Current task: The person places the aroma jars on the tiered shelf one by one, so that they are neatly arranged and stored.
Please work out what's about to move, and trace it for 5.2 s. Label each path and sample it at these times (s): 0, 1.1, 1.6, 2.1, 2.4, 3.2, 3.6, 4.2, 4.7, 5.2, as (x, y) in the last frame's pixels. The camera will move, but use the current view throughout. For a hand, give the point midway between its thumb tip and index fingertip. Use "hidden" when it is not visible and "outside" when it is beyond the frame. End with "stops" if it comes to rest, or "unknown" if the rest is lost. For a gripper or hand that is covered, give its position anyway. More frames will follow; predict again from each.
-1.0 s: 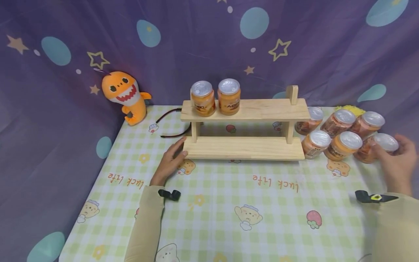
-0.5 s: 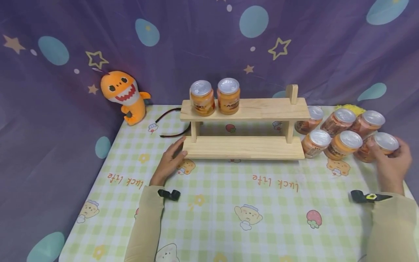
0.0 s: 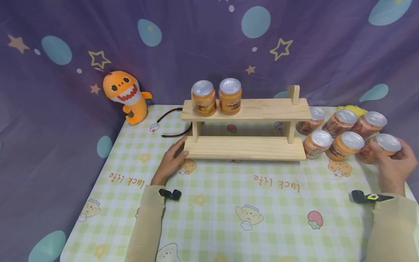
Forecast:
orange aroma jar with silver lid: (378, 148) hidden (396, 134) (387, 128) (381, 124) (356, 115) (339, 109) (321, 103) (306, 100) (291, 98)

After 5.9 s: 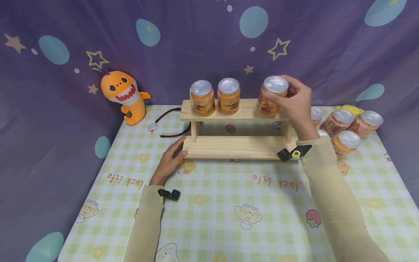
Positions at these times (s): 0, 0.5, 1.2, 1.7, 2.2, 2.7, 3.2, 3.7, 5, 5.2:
orange aroma jar with silver lid: (272, 95) (263, 95) (256, 96) stops
right hand: (265, 86) (255, 85) (248, 86) (247, 87) (248, 87) (260, 85) (271, 85) (286, 90) (335, 112) (342, 115)

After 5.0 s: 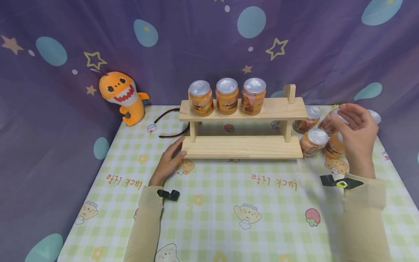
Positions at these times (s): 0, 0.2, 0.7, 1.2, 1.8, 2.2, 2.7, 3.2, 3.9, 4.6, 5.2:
orange aroma jar with silver lid: (335, 148) (335, 148) (335, 148) (335, 148) (340, 145) (340, 144) (342, 144) (348, 138) (357, 127) (348, 112) (329, 99)
right hand: (333, 111) (340, 114) (353, 125) (346, 134) (337, 138) (337, 137) (340, 137) unknown

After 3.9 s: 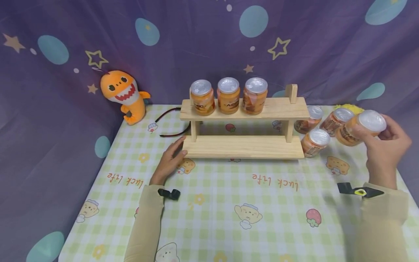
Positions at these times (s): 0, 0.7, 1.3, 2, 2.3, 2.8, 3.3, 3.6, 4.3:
orange aroma jar with silver lid: (360, 128) (351, 112) (331, 99) (309, 92) (300, 91) (288, 93) (284, 95) stops
right hand: (358, 121) (348, 104) (327, 89) (305, 82) (295, 81) (282, 83) (278, 85) (277, 85) (283, 85)

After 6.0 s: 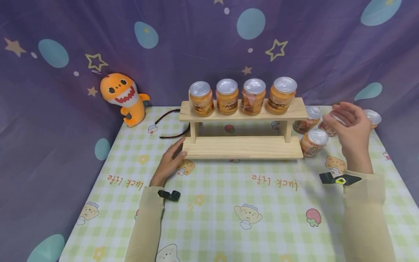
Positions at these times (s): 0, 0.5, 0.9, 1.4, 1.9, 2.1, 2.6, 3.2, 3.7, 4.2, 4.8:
orange aroma jar with silver lid: (314, 143) (314, 143) (314, 143) (314, 142) (314, 142) (314, 143) (314, 143) (317, 143) (322, 140) (321, 137) (306, 136)
right hand: (326, 110) (319, 127) (313, 133) (309, 137) (309, 135) (307, 135) (308, 136) (310, 136) (317, 132) (318, 129) (302, 128)

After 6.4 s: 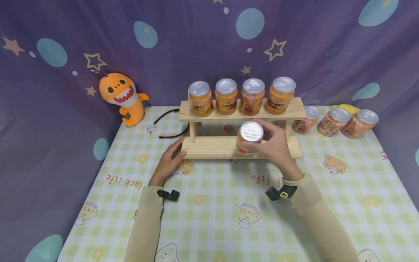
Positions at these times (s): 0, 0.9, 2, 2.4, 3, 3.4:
orange aroma jar with silver lid: (249, 138) (220, 139) (202, 141) (200, 140) stops
right hand: (241, 132) (210, 135) (192, 134) (190, 134) (189, 134) (193, 135)

